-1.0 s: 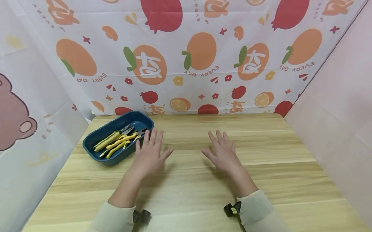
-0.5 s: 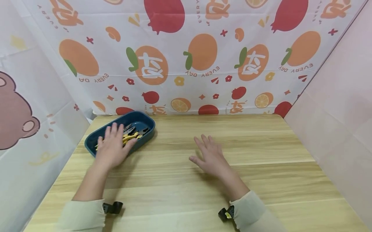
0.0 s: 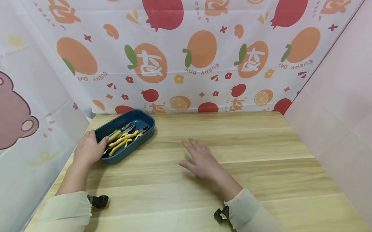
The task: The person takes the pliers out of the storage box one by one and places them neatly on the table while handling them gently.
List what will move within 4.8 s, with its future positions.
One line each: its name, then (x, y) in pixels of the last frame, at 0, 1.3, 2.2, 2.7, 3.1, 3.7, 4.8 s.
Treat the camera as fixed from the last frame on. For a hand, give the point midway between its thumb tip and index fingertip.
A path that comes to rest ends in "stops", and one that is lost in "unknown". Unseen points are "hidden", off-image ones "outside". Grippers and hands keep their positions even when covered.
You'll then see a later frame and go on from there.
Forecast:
dark blue plastic storage box: (123, 136) (161, 137) stops
yellow and black combination pliers: (129, 140) (129, 140) (129, 140) (167, 133) (166, 125) (181, 120) (190, 135)
left hand: (89, 133) (127, 146) (132, 129) stops
right hand: (171, 152) (166, 139) (151, 135) (150, 139) (150, 132) (167, 119) (175, 134)

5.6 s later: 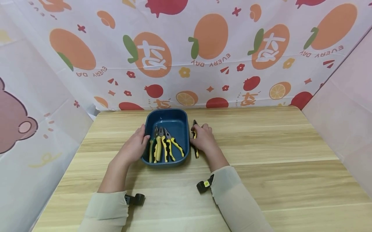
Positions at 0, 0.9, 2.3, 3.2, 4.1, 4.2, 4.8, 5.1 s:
yellow and green pliers: (155, 144) (155, 144) (155, 144) (160, 134) (158, 137) (158, 136) (160, 140) (157, 139)
right hand: (180, 135) (157, 134) (153, 141) (159, 131) (156, 133) (156, 133) (147, 137) (143, 142)

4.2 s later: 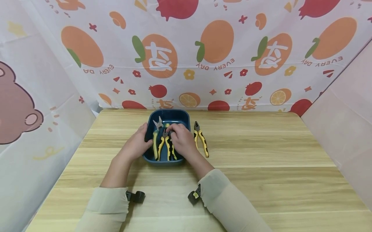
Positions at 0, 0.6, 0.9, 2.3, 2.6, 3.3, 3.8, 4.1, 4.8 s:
yellow and green pliers: (160, 135) (162, 139) (160, 138) (171, 130) (181, 126) (215, 136) (217, 138) stops
right hand: (159, 132) (150, 136) (146, 140) (158, 130) (165, 123) (198, 130) stops

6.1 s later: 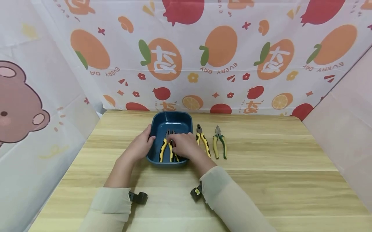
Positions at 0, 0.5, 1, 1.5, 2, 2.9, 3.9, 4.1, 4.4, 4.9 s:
right hand: (159, 146) (147, 150) (147, 153) (154, 146) (155, 144) (153, 147) (153, 146) (152, 143) (153, 143) (155, 148)

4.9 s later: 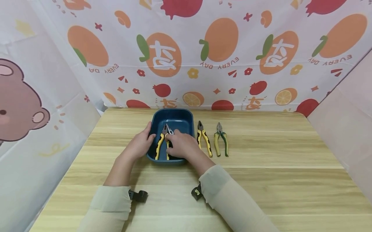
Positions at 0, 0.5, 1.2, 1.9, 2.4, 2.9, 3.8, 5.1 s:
yellow and black needle-nose pliers: (175, 140) (174, 140) (173, 133) (225, 127) (240, 139) stops
right hand: (155, 146) (156, 144) (157, 137) (208, 126) (225, 136) (225, 136) (226, 133) (146, 149)

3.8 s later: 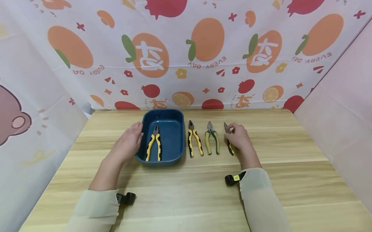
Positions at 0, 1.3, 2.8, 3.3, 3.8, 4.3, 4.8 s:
yellow and black combination pliers: (155, 142) (159, 140) (159, 138) (162, 134) (172, 129) (208, 126) (247, 133)
right hand: (216, 132) (136, 151) (142, 143) (144, 138) (153, 126) (190, 119) (231, 126)

